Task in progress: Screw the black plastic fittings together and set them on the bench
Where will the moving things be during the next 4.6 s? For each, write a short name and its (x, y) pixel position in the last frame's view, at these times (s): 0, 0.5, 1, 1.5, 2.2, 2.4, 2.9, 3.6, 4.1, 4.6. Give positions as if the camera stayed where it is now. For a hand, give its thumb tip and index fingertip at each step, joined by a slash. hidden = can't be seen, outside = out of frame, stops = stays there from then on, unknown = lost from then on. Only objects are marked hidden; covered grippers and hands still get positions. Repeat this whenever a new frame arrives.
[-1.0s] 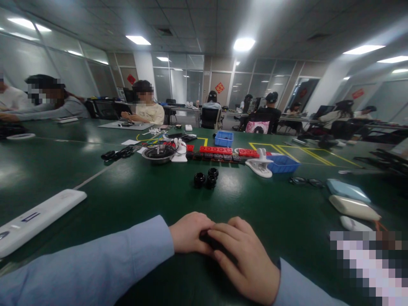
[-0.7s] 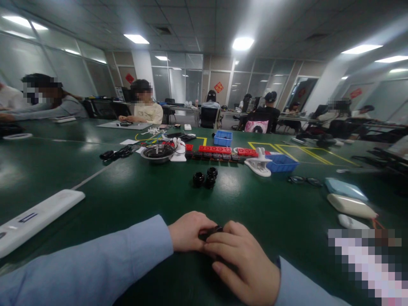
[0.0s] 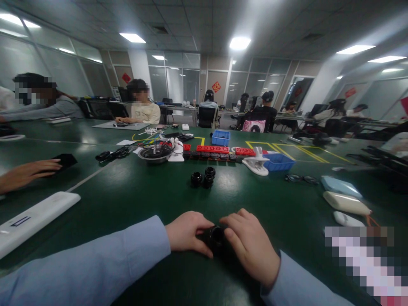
right hand: (224, 225)/(223, 233) (216, 242)/(211, 225) (215, 244)/(210, 231) (213, 250)/(209, 230) (215, 251)/(209, 231) (215, 250)/(209, 232) (215, 246)/(211, 220) (215, 241)/(209, 231) stops

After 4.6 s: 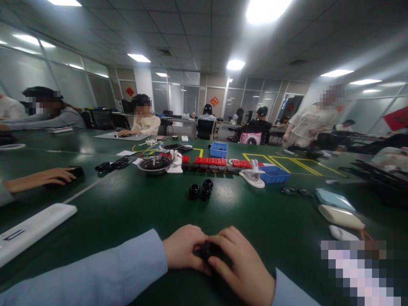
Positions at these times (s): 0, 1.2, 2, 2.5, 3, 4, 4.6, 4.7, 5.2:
left hand: (213, 275)/(200, 255) (211, 277)/(198, 255) (212, 275)/(200, 255) (212, 276)/(201, 256) (210, 276)/(200, 256) (209, 268)/(199, 257) (211, 277)/(204, 256) (211, 278)/(204, 256) (212, 275)/(202, 256)
right hand: (212, 259)/(206, 246) (213, 258)/(206, 244) (212, 258)/(205, 245) (215, 257)/(206, 241) (213, 258)/(206, 243) (206, 298)/(197, 271) (221, 239)/(221, 245) (222, 235)/(219, 235) (214, 258)/(208, 241)

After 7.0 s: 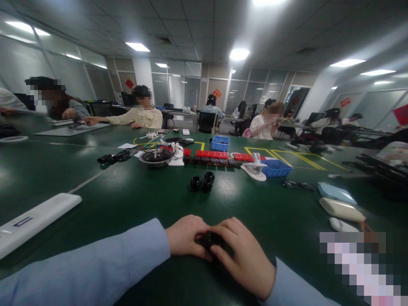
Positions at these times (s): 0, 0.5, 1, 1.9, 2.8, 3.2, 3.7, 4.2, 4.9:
left hand: (213, 260)/(202, 243) (213, 260)/(206, 244) (213, 259)/(201, 244) (213, 263)/(204, 244) (214, 260)/(203, 244) (213, 261)/(205, 245) (212, 261)/(212, 244) stops
right hand: (214, 246)/(208, 235) (213, 252)/(205, 237) (209, 271)/(199, 252) (222, 228)/(222, 236) (215, 249)/(205, 237) stops

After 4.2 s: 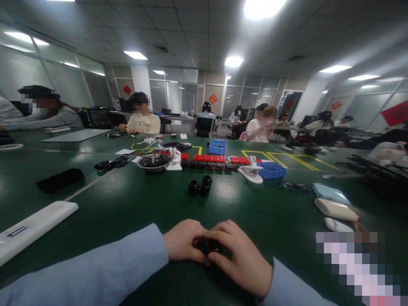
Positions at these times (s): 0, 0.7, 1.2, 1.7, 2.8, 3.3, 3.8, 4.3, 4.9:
left hand: (211, 264)/(209, 249) (211, 264)/(210, 248) (210, 265)/(200, 248) (208, 261)/(199, 248) (212, 265)/(205, 248) (212, 267)/(203, 249) (212, 266)/(204, 248) (212, 267)/(205, 249) (211, 267)/(202, 248)
right hand: (213, 255)/(201, 238) (212, 255)/(201, 238) (205, 266)/(198, 244) (202, 281)/(204, 275) (213, 250)/(205, 237) stops

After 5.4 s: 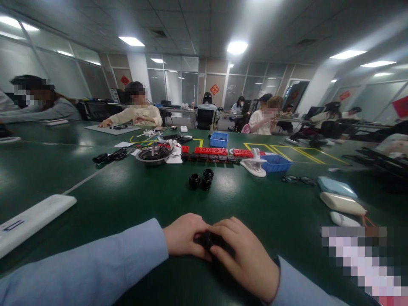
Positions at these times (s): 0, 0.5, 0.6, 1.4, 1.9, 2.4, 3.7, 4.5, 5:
right hand: (215, 247)/(206, 234) (213, 250)/(205, 236) (213, 253)/(206, 238) (206, 287)/(198, 261) (219, 234)/(226, 254) (220, 230)/(213, 220) (214, 246)/(206, 234) (214, 253)/(206, 236) (207, 266)/(198, 238)

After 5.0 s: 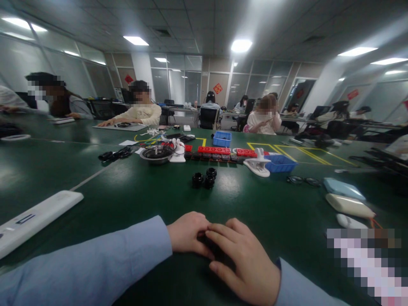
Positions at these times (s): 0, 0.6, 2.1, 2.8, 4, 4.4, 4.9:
right hand: (211, 265)/(202, 237) (211, 277)/(209, 275) (217, 244)/(209, 232) (217, 244)/(210, 232) (217, 244)/(210, 232) (217, 244)/(210, 233) (216, 248)/(209, 234)

